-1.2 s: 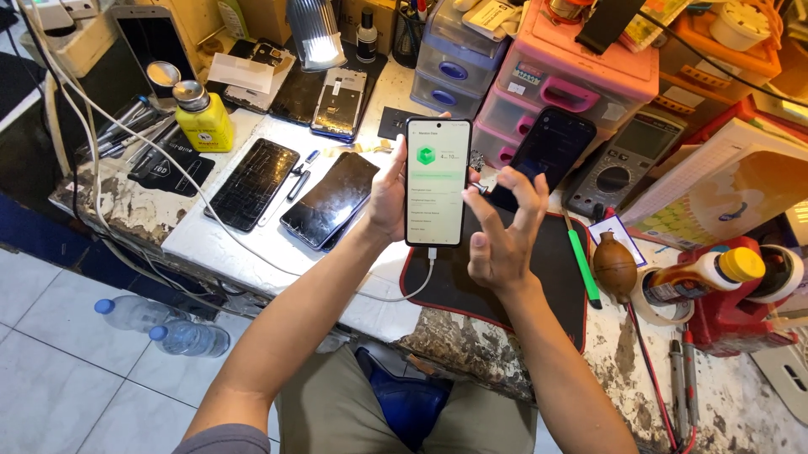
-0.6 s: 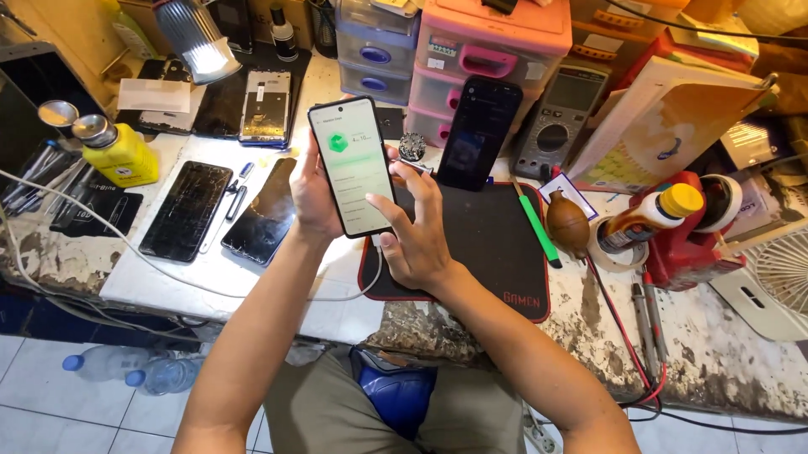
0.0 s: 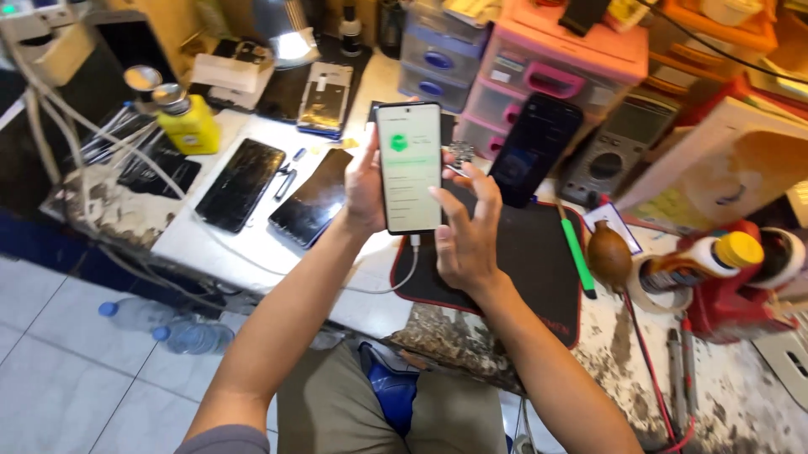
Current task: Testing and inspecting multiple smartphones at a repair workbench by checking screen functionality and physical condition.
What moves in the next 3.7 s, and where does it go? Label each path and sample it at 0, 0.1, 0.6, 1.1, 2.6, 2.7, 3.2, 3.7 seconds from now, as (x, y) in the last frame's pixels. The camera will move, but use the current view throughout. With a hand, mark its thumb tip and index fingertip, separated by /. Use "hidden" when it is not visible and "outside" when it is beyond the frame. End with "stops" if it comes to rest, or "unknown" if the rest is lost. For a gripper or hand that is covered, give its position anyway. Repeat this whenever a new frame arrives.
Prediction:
right hand: (444, 228)/(431, 189) (446, 226)/(435, 187) (472, 215)/(461, 177) (446, 234)/(428, 202) (446, 237)/(429, 202) (444, 236)/(427, 205) (445, 223)/(440, 178) (446, 226)/(436, 189)

